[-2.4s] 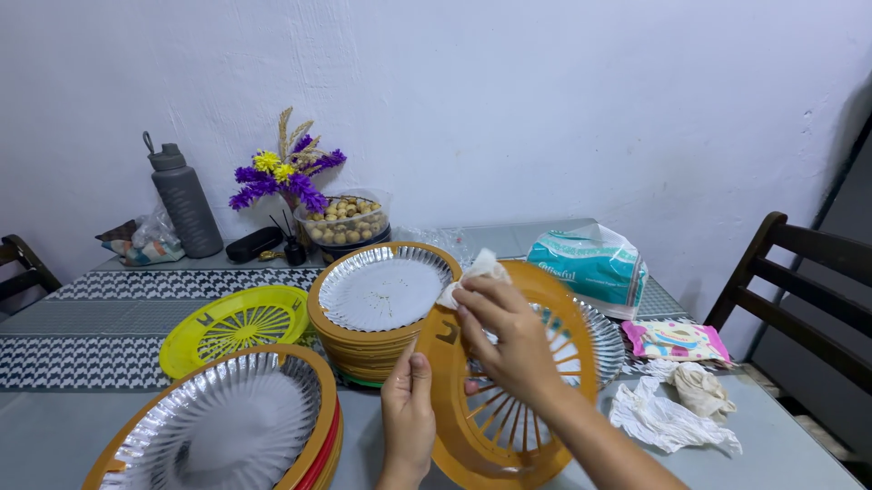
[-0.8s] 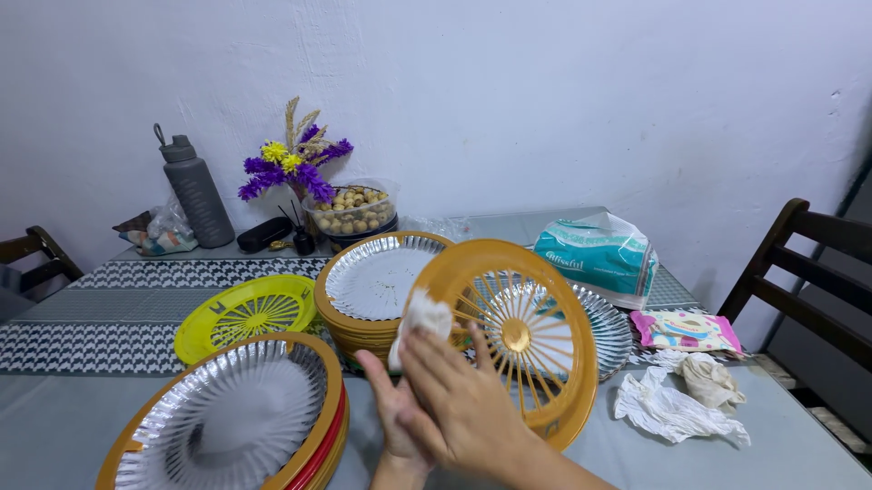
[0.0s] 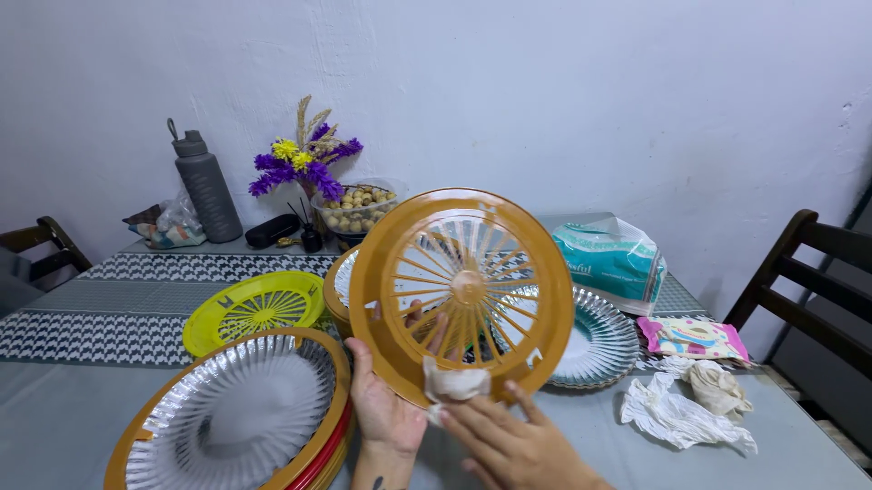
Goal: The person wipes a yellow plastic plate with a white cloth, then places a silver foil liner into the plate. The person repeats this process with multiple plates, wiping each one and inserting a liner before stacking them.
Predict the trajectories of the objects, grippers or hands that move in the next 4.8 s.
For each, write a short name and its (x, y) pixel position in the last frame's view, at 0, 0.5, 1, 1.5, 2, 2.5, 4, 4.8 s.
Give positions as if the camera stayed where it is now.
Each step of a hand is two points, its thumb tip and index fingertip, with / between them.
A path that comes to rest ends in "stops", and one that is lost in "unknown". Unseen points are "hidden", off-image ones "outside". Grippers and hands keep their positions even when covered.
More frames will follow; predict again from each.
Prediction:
mustard-yellow plastic plate: (463, 294) (470, 312) (425, 285) (492, 307) (504, 322) (513, 336) (498, 289) (489, 300)
off-white wet wipe: (454, 385) (455, 352) (516, 324) (503, 355) (524, 325) (492, 353) (612, 289) (549, 324)
left hand: (347, 343)/(393, 307) (369, 343)/(424, 311) (318, 346)/(365, 305) (398, 334)/(430, 295) (419, 339)/(448, 307) (434, 343)/(462, 317) (495, 395)/(497, 350) (483, 366)/(499, 348)
right hand: (465, 461)/(449, 411) (453, 448)/(450, 384) (510, 388)/(510, 341) (515, 403)/(498, 375) (522, 374)/(512, 351) (512, 400)/(491, 373) (622, 315)/(626, 285) (572, 345)/(567, 328)

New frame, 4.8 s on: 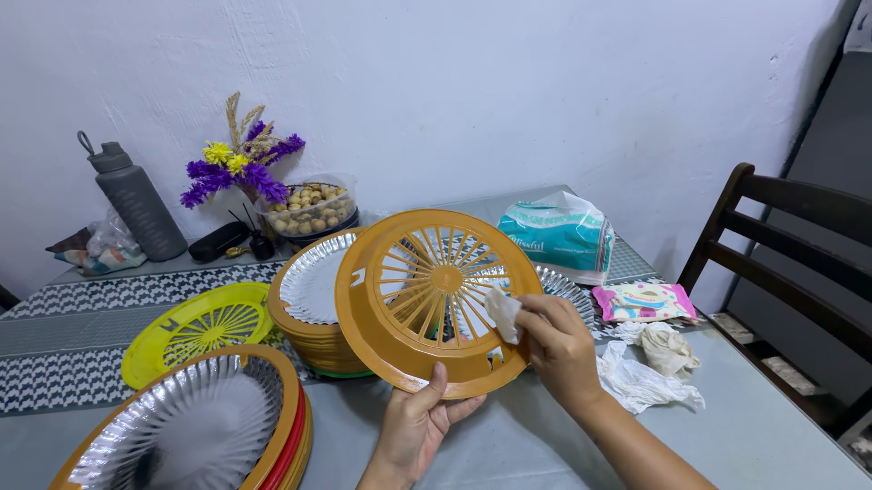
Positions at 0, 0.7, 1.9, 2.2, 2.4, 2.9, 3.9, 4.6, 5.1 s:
mustard-yellow plastic plate: (441, 297) (427, 296) (430, 288) (466, 315) (455, 291) (422, 292) (444, 306) (447, 294) (406, 286)
off-white wet wipe: (503, 314) (524, 310) (544, 304) (566, 271) (568, 283) (490, 319) (538, 273) (557, 301) (450, 366)
left hand: (438, 365)/(456, 344) (425, 366)/(440, 343) (449, 413)/(460, 389) (431, 409)/(441, 388) (416, 374)/(422, 351) (445, 400)/(449, 347) (441, 424)/(462, 372) (476, 399)/(476, 363) (432, 381)/(445, 362)
right hand: (527, 333)/(520, 317) (527, 331)/(525, 310) (530, 325)/(521, 319) (559, 297)/(550, 283) (550, 304)/(551, 278) (492, 373)/(483, 329) (544, 308)/(539, 275) (543, 304)/(548, 288) (468, 409)/(447, 379)

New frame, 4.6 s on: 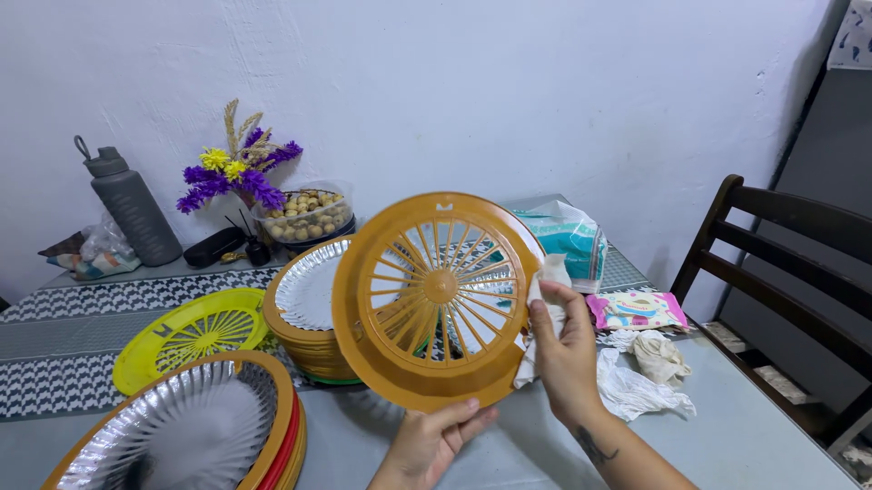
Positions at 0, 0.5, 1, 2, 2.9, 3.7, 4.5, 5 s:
mustard-yellow plastic plate: (439, 297) (399, 289) (395, 295) (419, 306) (430, 298) (399, 295) (383, 298) (389, 296)
off-white wet wipe: (548, 302) (442, 368) (466, 353) (481, 318) (521, 309) (496, 317) (465, 329) (441, 359)
left hand: (468, 401)/(469, 365) (425, 383)/(438, 364) (425, 391)/(441, 365) (444, 405)/(461, 377) (397, 356)/(429, 333) (393, 361)/(414, 344) (389, 358)/(407, 339) (397, 355)/(415, 338)
right hand: (534, 305)/(538, 289) (460, 411)/(439, 381) (483, 386)/(459, 367) (484, 364)/(466, 330) (516, 321)/(523, 293) (499, 322)/(493, 309) (465, 360)/(459, 344) (447, 392)/(441, 378)

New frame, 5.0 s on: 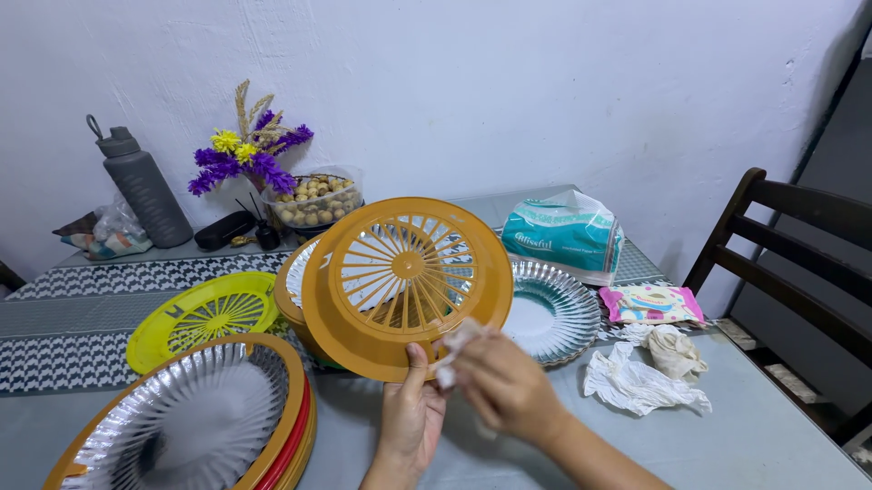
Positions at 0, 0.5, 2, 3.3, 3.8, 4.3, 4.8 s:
mustard-yellow plastic plate: (406, 283) (410, 283) (503, 313) (520, 309) (346, 251) (502, 291) (477, 306)
off-white wet wipe: (458, 348) (467, 340) hidden (499, 191) (555, 375) (644, 401) (644, 401)
left hand: (412, 342)/(430, 327) (414, 348)/(431, 328) (489, 401)/(503, 384) (499, 408)/(510, 384) (414, 341)/(406, 318) (419, 362)/(436, 322) (349, 327)/(385, 297)
right hand: (464, 381)/(458, 367) (464, 378)/(459, 339) (492, 256)/(491, 213) (501, 224)/(490, 195) (565, 376)/(547, 365) (688, 242)/(606, 255) (562, 304)/(562, 275)

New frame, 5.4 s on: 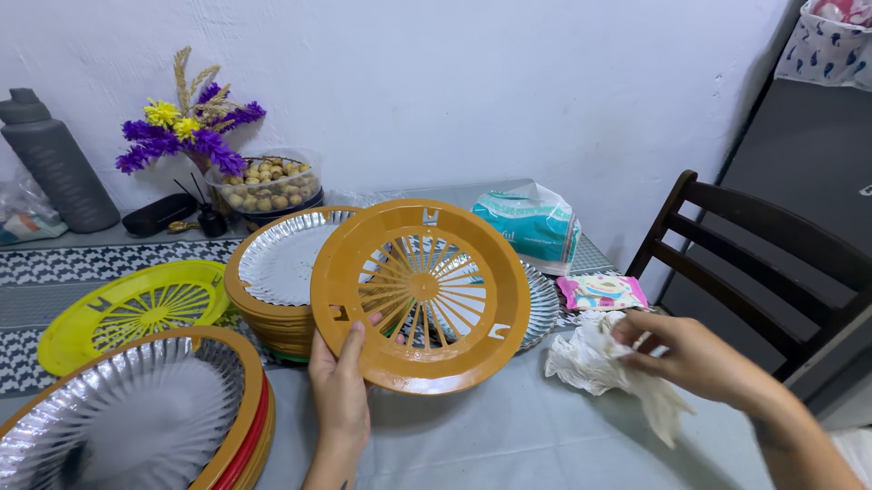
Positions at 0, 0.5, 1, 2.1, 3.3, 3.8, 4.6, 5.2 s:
mustard-yellow plastic plate: (421, 294) (416, 276) (440, 302) (474, 305) (394, 277) (417, 294) (442, 260) (420, 257)
off-white wet wipe: (654, 395) (629, 428) stops
crumpled white tissue: (583, 357) (572, 355) (563, 242) (446, 195) (352, 363) (349, 352) (467, 330) (501, 319)
left hand: (355, 325)/(351, 302) (366, 329)/(353, 302) (375, 332)/(355, 302) (382, 336)/(367, 299) (280, 332)/(325, 292) (295, 335)/(340, 297) (407, 344)/(430, 322) (347, 329)/(377, 319)
right hand: (614, 360)/(610, 342) (580, 361)/(586, 352) (578, 232)/(577, 218) (462, 237)/(458, 213) (372, 420)/(351, 373) (341, 444)/(342, 370) (468, 364)/(453, 332) (486, 339)/(493, 293)

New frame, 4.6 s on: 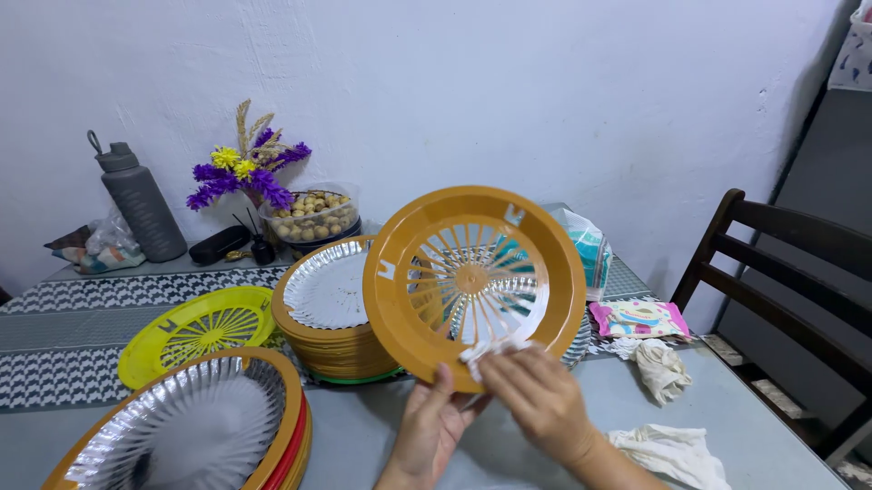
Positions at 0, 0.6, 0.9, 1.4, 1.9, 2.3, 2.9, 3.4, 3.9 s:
mustard-yellow plastic plate: (473, 286) (452, 282) (443, 286) (446, 292) (451, 304) (480, 303) (439, 307) (450, 301) (428, 295)
crumpled white tissue: (490, 354) (529, 344) (455, 382) (493, 358) (526, 344) (455, 390) (445, 401) (449, 403) (505, 347)
left hand: (439, 367)/(462, 346) (383, 350)/(412, 341) (389, 357)/(413, 338) (386, 354)/(410, 340) (371, 349)/(398, 333) (396, 361)/(435, 346) (360, 362)/(392, 345) (376, 367)/(405, 345) (346, 353)/(376, 333)
right hand: (498, 389)/(483, 357) (517, 364)/(524, 319) (464, 414)/(453, 369) (494, 381)/(477, 353) (529, 363)/(517, 339) (474, 427)/(453, 397) (456, 441)/(439, 390) (459, 436)/(449, 387) (510, 378)/(491, 340)

